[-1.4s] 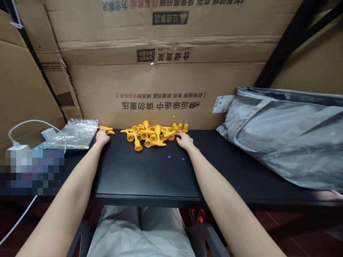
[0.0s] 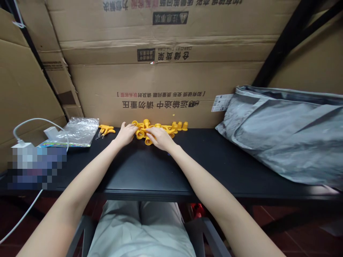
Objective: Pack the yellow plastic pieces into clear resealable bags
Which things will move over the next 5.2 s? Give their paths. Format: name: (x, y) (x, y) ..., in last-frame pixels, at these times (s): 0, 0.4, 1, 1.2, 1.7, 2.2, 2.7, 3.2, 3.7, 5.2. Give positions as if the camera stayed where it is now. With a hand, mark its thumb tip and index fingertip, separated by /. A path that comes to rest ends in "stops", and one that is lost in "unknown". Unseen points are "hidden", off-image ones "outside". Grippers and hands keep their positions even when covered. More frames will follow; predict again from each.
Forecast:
yellow plastic tapered stem piece: hidden hidden (137, 131) (137, 132) (137, 132) (137, 131) (138, 132) (138, 133) (138, 133) (127, 127)
yellow plastic bell-shaped piece: hidden hidden (147, 131) (146, 132) (146, 133) (146, 132) (146, 132) (148, 131) (148, 132) (187, 132)
left hand: (132, 133)/(138, 132) (141, 131)/(144, 132) (136, 133)/(137, 127) (137, 135)/(138, 129) (137, 135)/(138, 129) (138, 135)/(138, 129) (139, 136)/(138, 129) (139, 137)/(139, 132) (138, 137)/(138, 132) (130, 129)/(129, 127)
right hand: (148, 135)/(144, 132) (146, 136)/(145, 131) (148, 134)/(146, 130) (150, 133)/(147, 132) (148, 135)/(146, 131) (149, 135)/(146, 131) (149, 135)/(147, 131) (152, 132)/(149, 131) (153, 134)/(149, 132) (189, 134)/(189, 132)

